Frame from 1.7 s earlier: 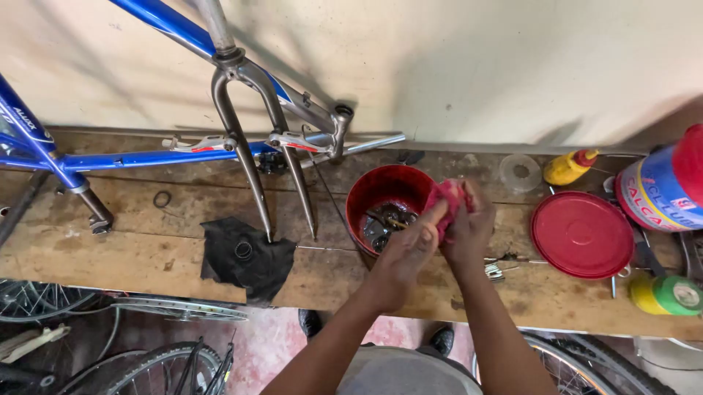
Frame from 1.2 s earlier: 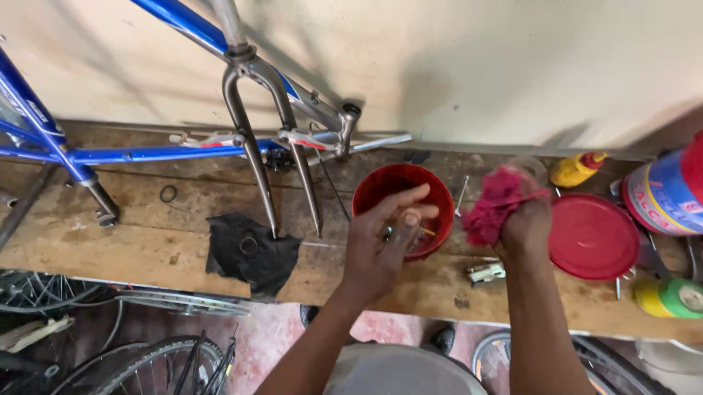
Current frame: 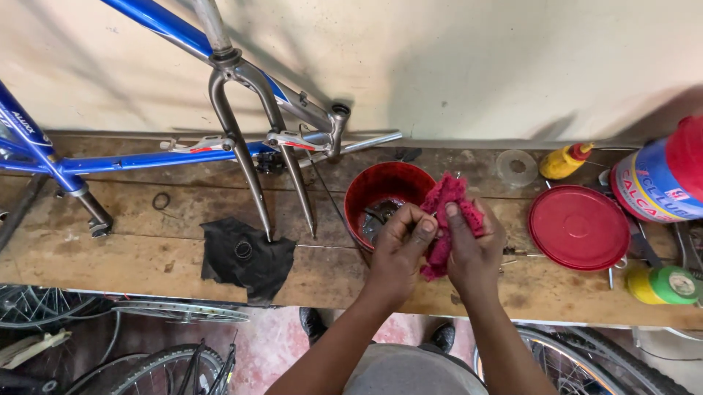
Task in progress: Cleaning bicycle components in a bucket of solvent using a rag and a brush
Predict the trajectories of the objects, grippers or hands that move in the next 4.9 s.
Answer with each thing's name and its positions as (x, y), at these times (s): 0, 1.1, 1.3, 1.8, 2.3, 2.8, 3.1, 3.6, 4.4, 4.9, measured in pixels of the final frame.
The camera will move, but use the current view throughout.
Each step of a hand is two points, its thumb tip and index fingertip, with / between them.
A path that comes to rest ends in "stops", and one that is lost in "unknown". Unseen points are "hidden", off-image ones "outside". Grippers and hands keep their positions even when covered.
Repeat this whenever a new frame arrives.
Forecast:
pink-red cleaning rag: (448, 219) (465, 221) (447, 219) (444, 224) (459, 224) (448, 211) (444, 214) (449, 214) (450, 218) (444, 221)
silver ball bearing ring: hidden (449, 226) (441, 225) (423, 223) (428, 213) (436, 218) (437, 228) (437, 242) (435, 218) (439, 223)
left hand: (433, 223)/(437, 231) (437, 216)/(442, 228) (426, 217)/(429, 231) (415, 204)/(420, 223) (416, 211)/(424, 219) (438, 225)/(441, 230) (430, 227)/(432, 236) (433, 226)/(436, 236) (436, 227)/(440, 236) (438, 237)/(440, 248)
right hand: (455, 206)/(452, 212) (453, 205)/(448, 218) (439, 216)/(443, 218) (434, 216)/(432, 206) (477, 199)/(465, 192) (457, 195)/(451, 221) (428, 217)/(431, 214) (438, 215)/(437, 220) (452, 206)/(442, 218) (440, 217)/(438, 229)

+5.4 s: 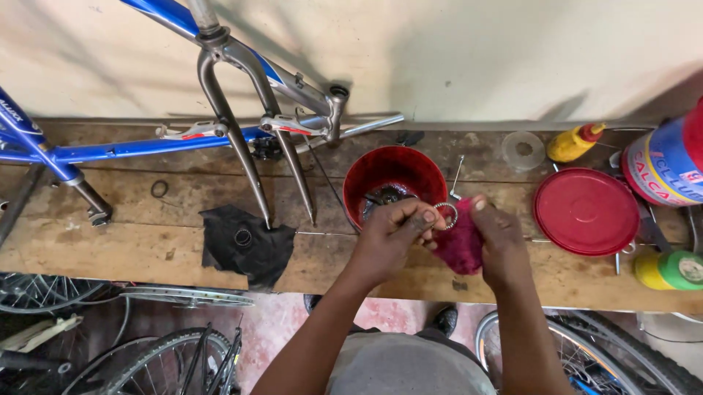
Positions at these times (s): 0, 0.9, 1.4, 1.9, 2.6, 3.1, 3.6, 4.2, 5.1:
pink-red cleaning rag: (461, 239) (433, 204) (436, 219) (406, 225) (380, 239) (458, 241) (430, 270) stops
silver ball bearing ring: (444, 215) hidden hidden (489, 212) (480, 207) stops
small red plastic bucket: (394, 191) (394, 191) (394, 191) (394, 191) (394, 191) (394, 191) (400, 202) (408, 214) (400, 197)
yellow-handled brush: (376, 199) (376, 199) (376, 199) (376, 199) (376, 199) (376, 199) (376, 199) (390, 206) hidden
left hand: (435, 212)/(442, 222) (428, 201)/(442, 193) (419, 198)/(425, 210) (379, 182)/(398, 209) (355, 212)/(378, 227) (348, 195)/(356, 193) (365, 220)/(346, 193) (375, 233)/(355, 200) (368, 220)/(344, 197)
right hand: (474, 199)/(467, 232) (437, 231)/(436, 230) (423, 270)/(443, 278) (482, 228)/(490, 218) (428, 246)/(436, 221) (483, 254)/(478, 248) (470, 239)/(460, 236) (410, 222)/(409, 222) (424, 224)/(434, 222)

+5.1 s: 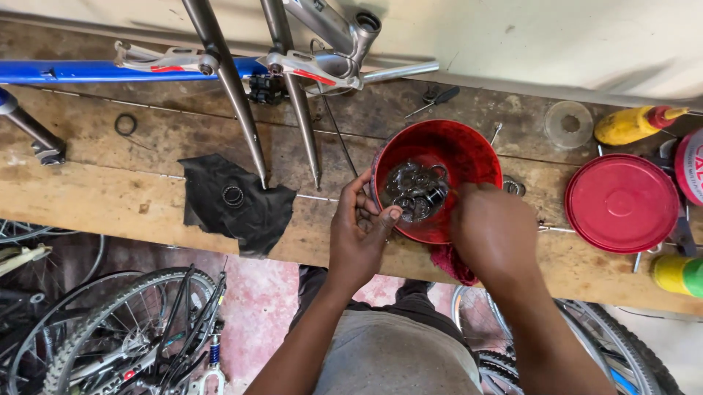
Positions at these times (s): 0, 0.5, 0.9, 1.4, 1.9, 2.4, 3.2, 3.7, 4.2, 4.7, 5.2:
small red plastic bucket: (437, 181) (431, 192) (438, 198) (434, 195) (437, 198) (437, 196) (427, 182) stops
yellow-handled brush: hidden hidden (432, 200) (411, 202) (443, 205) (437, 200) (451, 206) (455, 209) (436, 187) (432, 189) (428, 192)
greasy metal ring: hidden hidden hidden hidden hidden hidden (415, 198) (419, 205) (407, 192) (402, 185) (397, 179)
left hand: (394, 207)/(366, 172) (391, 225)/(361, 183) (395, 231)/(365, 188) (398, 233)/(362, 188) (397, 234)/(363, 190) (399, 236)/(365, 195) (402, 193)/(410, 189) (404, 206)/(411, 192) (406, 196)/(406, 187) (386, 190)/(389, 191) (394, 180)/(391, 181)
right hand: (458, 214)/(466, 210) (448, 228)/(452, 224) (443, 218)/(452, 216) (415, 207)/(405, 202) (472, 225)/(459, 214) (478, 228)/(463, 211) (504, 236)/(489, 220) (506, 243)/(490, 224) (458, 211)/(448, 200) (414, 201)/(420, 204) (455, 205)/(448, 200)

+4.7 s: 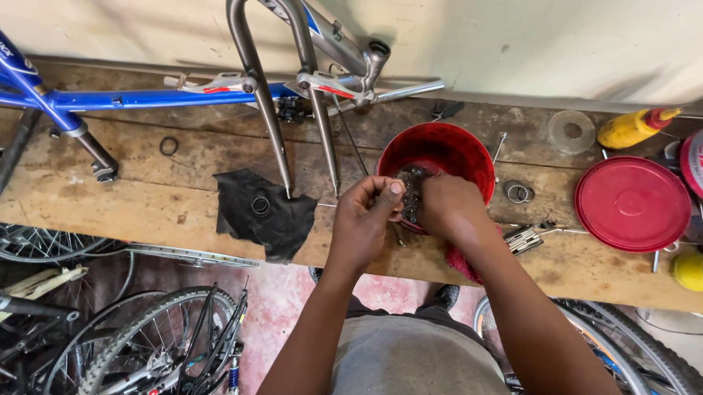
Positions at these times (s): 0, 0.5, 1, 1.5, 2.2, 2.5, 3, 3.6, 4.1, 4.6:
yellow-handled brush: (444, 189) (441, 191) (467, 191) (465, 186) (444, 162) (463, 155) (452, 162) (449, 166) (462, 167) (450, 163)
greasy metal ring: (412, 181) (407, 176) (427, 165) (438, 168) (426, 162) (448, 152) (433, 161) (433, 166) (440, 167) (433, 163)
left hand: (398, 185)/(401, 188) (405, 177)/(403, 179) (421, 169)/(418, 159) (434, 171)/(429, 162) (422, 166)/(418, 156) (450, 160)/(449, 150) (443, 166)/(448, 157) (440, 170)/(445, 162) (432, 165)/(437, 162) (432, 166)/(441, 158)
right hand: (425, 201)/(431, 205) (460, 196)/(455, 193) (500, 224)/(496, 207) (486, 202)/(478, 189) (461, 169)/(458, 173) (484, 155)/(485, 163) (474, 162)/(473, 167) (470, 167)/(470, 171) (482, 173)/(482, 173) (470, 166)/(473, 168)

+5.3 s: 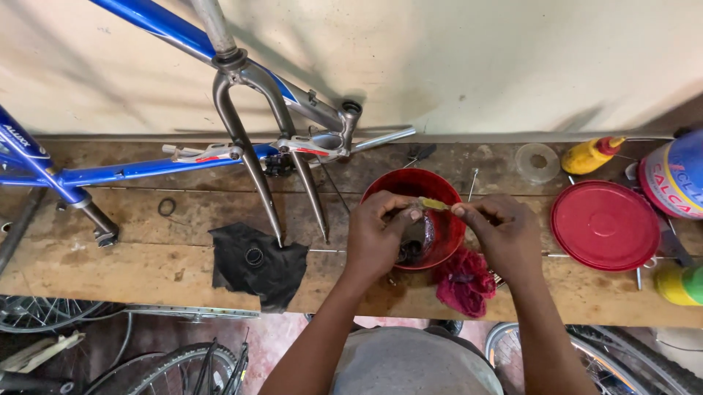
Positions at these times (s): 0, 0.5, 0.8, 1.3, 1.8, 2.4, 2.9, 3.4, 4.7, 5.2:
yellow-handled brush: (437, 205) (425, 208) (427, 207) (437, 208) (440, 207) (443, 208) (423, 213) (438, 212) (429, 212) (438, 209)
right hand: (456, 206)/(457, 210) (444, 210)/(446, 207) (446, 207)/(447, 206) (455, 212)/(458, 209) (457, 210)/(460, 206) (461, 206)/(463, 207) (442, 214)/(443, 214) (456, 215)/(459, 219) (448, 208)/(450, 213) (455, 209)/(459, 214)

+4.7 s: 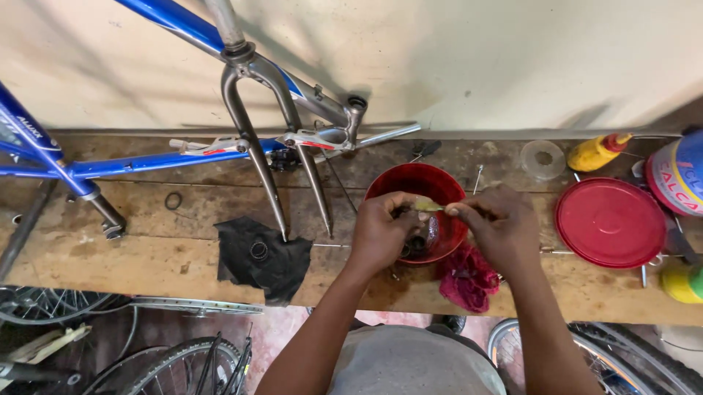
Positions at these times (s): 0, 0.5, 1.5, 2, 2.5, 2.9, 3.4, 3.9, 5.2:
yellow-handled brush: (432, 206) (440, 203) (438, 205) (430, 202) (441, 211) (430, 211) (443, 210) (432, 208) (449, 210)
left hand: (418, 211)/(426, 199) (417, 212)/(424, 198) (413, 201)/(416, 194) (425, 211)/(428, 203) (418, 214)/(424, 205) (430, 218)/(438, 207) (417, 213)/(427, 202) (430, 217)/(433, 209) (419, 207)/(423, 201)
right hand: (450, 203)/(452, 207) (457, 204)/(462, 208) (454, 206)/(457, 207) (449, 204)/(452, 204) (458, 214)/(461, 212) (449, 214)/(450, 211) (463, 213)/(467, 210) (449, 211)/(452, 209) (467, 215)/(470, 214)

